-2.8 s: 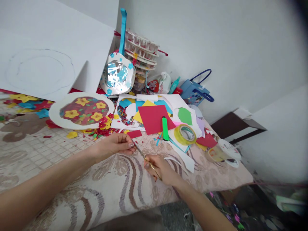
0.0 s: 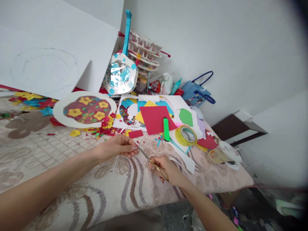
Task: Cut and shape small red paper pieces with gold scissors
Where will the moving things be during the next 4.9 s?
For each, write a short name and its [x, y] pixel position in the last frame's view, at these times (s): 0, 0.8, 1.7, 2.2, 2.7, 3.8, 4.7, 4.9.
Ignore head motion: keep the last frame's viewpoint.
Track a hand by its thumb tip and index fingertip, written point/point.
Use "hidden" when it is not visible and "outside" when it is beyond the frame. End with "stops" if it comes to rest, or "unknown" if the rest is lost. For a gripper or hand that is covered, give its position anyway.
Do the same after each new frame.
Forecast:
right hand: [151, 169]/[152, 173] [148, 168]/[152, 173] [152, 171]/[159, 174] [155, 169]/[156, 174] [155, 173]/[161, 175] [152, 173]/[160, 178] [149, 172]/[160, 177] [148, 172]/[157, 176]

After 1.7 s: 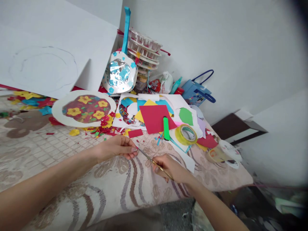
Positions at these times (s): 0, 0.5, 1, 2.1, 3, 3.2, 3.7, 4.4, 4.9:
small red paper flower cutout: [137, 148] [137, 148] [137, 147] [136, 148] [135, 147] [135, 147] [134, 141] stops
left hand: [138, 151]/[137, 153] [139, 151]/[136, 153] [138, 148]/[137, 151] [138, 144]/[135, 145] [137, 145]/[135, 146] [137, 145]/[135, 146] [136, 139]/[133, 142] stops

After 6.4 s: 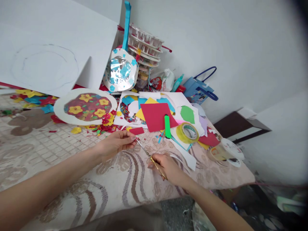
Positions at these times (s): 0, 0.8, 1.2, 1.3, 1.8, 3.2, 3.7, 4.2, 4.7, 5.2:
gold scissors: [151, 158] [150, 158] [150, 159] [151, 159] [153, 161] [153, 163] [154, 160] [159, 129] stops
left hand: [138, 138]/[135, 139] [138, 138]/[135, 139] [138, 137]/[135, 139] [137, 137]/[135, 139] [139, 140]/[135, 141] [138, 144]/[135, 146] [138, 142]/[134, 144] [137, 139]/[138, 139] [137, 138]/[135, 132] [137, 137]/[136, 135]
right hand: [149, 164]/[154, 171] [148, 164]/[155, 169] [149, 164]/[152, 170] [149, 165]/[154, 170] [151, 167]/[160, 174] [149, 168]/[156, 170] [152, 167]/[156, 167] [160, 134]/[162, 133] [136, 134]/[137, 137] [139, 134]/[139, 137]

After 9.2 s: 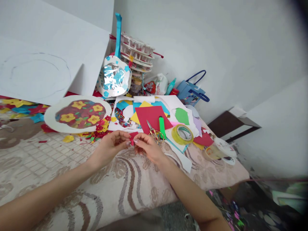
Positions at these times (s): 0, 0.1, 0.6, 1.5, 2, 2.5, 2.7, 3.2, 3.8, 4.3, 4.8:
small red paper flower cutout: [132, 142] [132, 142] [132, 143] [132, 142] [132, 142] [133, 140] [133, 142] [132, 143] [105, 117] [107, 119] [107, 119]
left hand: [131, 142]/[129, 138] [131, 142]/[129, 138] [131, 142]/[129, 138] [132, 144]/[132, 144] [132, 143]/[132, 143] [132, 142]/[131, 142] [132, 143]/[132, 144] [132, 141]/[130, 146] [104, 116]/[100, 118] [105, 116]/[101, 116] [123, 134]/[124, 132]
right hand: [135, 141]/[135, 142] [134, 141]/[135, 142] [135, 141]/[135, 142] [136, 143]/[134, 144] [136, 142]/[135, 142] [136, 137]/[135, 139] [135, 138]/[135, 141] [134, 139]/[134, 143] [136, 136]/[135, 143] [142, 132]/[141, 138] [138, 139]/[134, 137]

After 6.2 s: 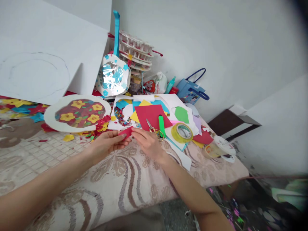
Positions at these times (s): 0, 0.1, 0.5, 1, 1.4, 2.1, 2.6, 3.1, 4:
red paper strip: [126, 133] [128, 130] [130, 135] [133, 132] [131, 137] [132, 136] [133, 136] [133, 134] [137, 135]
left hand: [128, 134]/[129, 137] [128, 135]/[128, 137] [130, 139]/[130, 141] [127, 139]/[129, 137] [129, 139]/[128, 138] [129, 138]/[127, 134] [128, 138]/[126, 134] [124, 129]/[128, 135] [131, 141]/[129, 143]
right hand: [138, 138]/[130, 133] [137, 137]/[134, 126] [135, 138]/[130, 131] [139, 132]/[134, 131] [134, 137]/[133, 137] [134, 137]/[134, 128] [130, 142]/[132, 130] [132, 138]/[135, 129] [133, 137]/[133, 136]

